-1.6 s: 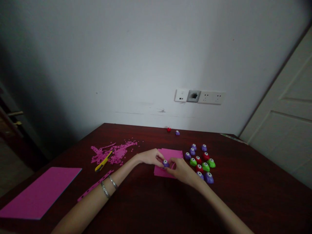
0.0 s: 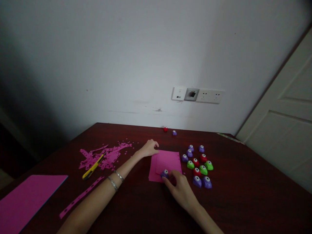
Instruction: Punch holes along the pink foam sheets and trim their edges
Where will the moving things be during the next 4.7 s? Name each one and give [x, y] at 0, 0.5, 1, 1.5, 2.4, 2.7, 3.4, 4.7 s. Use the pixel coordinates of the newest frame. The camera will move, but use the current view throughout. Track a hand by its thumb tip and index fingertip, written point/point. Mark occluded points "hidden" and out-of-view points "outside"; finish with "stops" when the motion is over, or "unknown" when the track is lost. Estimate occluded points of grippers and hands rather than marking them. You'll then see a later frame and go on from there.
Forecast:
pink foam sheet with punched edges: [169, 163] [168, 162] [167, 161] [169, 155] [171, 157] [171, 157] [171, 158] [173, 165]
left hand: [159, 152]/[159, 148] [160, 158]/[159, 151] [159, 152]/[156, 152] [158, 149]/[156, 149] [160, 150]/[158, 150] [160, 151]/[158, 150] [160, 151]/[158, 150] [162, 157]/[159, 156]
right hand: [165, 177]/[167, 180] [165, 178]/[167, 181] [168, 174]/[167, 173] [169, 176]/[169, 177] [170, 176]/[173, 183] [169, 175]/[173, 183] [169, 176]/[173, 183] [166, 180]/[169, 183]

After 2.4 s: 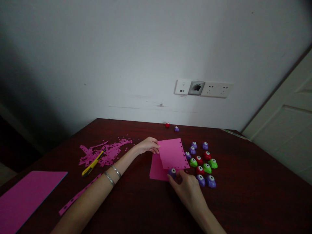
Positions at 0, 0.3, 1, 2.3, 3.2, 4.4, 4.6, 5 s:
purple craft punch: [173, 172] [172, 172] [172, 173] [167, 176] [166, 177] stops
pink foam sheet with punched edges: [173, 154] [173, 154] [173, 155] [174, 163] [173, 164] [172, 164] stops
left hand: [161, 148]/[159, 147] [161, 148]/[159, 147] [162, 148]/[159, 147] [163, 154]/[160, 153] [161, 161]/[162, 158] [165, 154]/[160, 159] [164, 159]/[159, 165] [171, 170]/[161, 177]
right hand: [171, 174]/[175, 181] [171, 174]/[175, 182] [171, 175]/[175, 182] [167, 179]/[170, 182] [169, 184]/[171, 183] [169, 170]/[177, 180] [168, 169]/[179, 182] [164, 172]/[176, 183]

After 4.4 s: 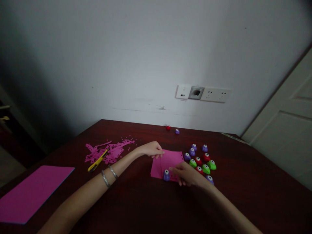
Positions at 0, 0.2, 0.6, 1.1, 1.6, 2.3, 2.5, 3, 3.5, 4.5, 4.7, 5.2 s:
purple craft punch: [167, 175] [167, 175] [167, 177] [167, 176] [167, 177] [166, 177] [166, 173] [164, 178] [194, 152] [198, 153] stops
left hand: [166, 153]/[161, 158] [165, 158]/[160, 163] [171, 168]/[162, 175] [173, 173]/[161, 176] [172, 174]/[161, 177] [166, 164]/[163, 159] stops
right hand: [170, 168]/[177, 178] [168, 167]/[178, 180] [165, 170]/[176, 181] [163, 173]/[175, 182] [164, 174]/[172, 177] [166, 171]/[172, 178] [163, 173]/[170, 176] [164, 182]/[167, 185] [192, 151]/[195, 156] [198, 154]/[202, 154] [198, 153]/[202, 154] [176, 173]/[175, 177]

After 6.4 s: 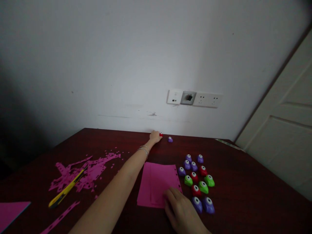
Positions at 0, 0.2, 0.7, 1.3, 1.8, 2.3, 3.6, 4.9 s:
red craft punch: [161, 135] [160, 135] [157, 134] [150, 157] [153, 174] [156, 166] [174, 185] [171, 189]
left hand: [162, 138]/[159, 135] [162, 137]/[159, 135] [158, 136]/[156, 135] [151, 161]/[150, 157] [153, 176]/[155, 172] [157, 169]/[156, 167] [157, 186]/[160, 169] [155, 178]/[159, 164]
right hand: [169, 203]/[163, 202] [170, 203]/[163, 202] [169, 201]/[164, 201] [169, 200]/[164, 200] [168, 188]/[165, 183] [159, 182]/[157, 170] [171, 182]/[172, 190] [170, 189]/[173, 197]

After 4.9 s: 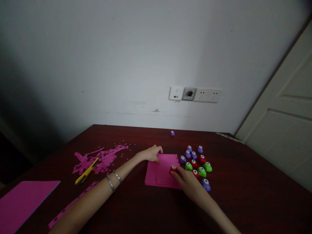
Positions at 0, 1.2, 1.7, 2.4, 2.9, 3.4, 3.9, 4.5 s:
red craft punch: [173, 170] [176, 165] stops
pink foam sheet with punched edges: [168, 168] [159, 147] stops
left hand: [159, 164]/[162, 154] [149, 148]/[148, 151] [151, 148]/[150, 151] stops
right hand: [173, 172]/[175, 178] [175, 168]/[174, 170] [176, 165]/[180, 173] stops

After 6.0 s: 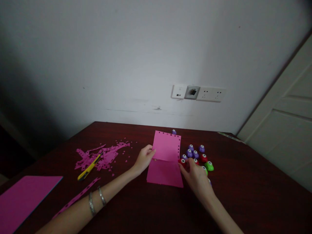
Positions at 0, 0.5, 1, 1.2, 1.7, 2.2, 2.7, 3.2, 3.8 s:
red craft punch: [182, 161] [182, 162] [182, 162] [182, 162] [179, 164] [174, 171] [173, 173] [173, 174] [175, 176]
pink foam sheet with punched edges: [166, 146] [167, 147] [166, 146] [167, 147] [166, 150] [160, 160] [160, 164] [165, 164] [165, 164]
left hand: [157, 150]/[156, 152] [157, 151]/[156, 153] [157, 150]/[156, 153] [157, 151]/[157, 154] [157, 154]/[156, 157] [152, 162]/[151, 163] [155, 159]/[154, 149] [166, 171]/[167, 157] unknown
right hand: [181, 164]/[185, 165] [181, 164]/[185, 166] [181, 164]/[185, 167] [181, 164]/[185, 166] [179, 165]/[182, 169] [174, 172]/[176, 174] [173, 176]/[177, 177] [178, 180]/[179, 182] [179, 181]/[180, 184]

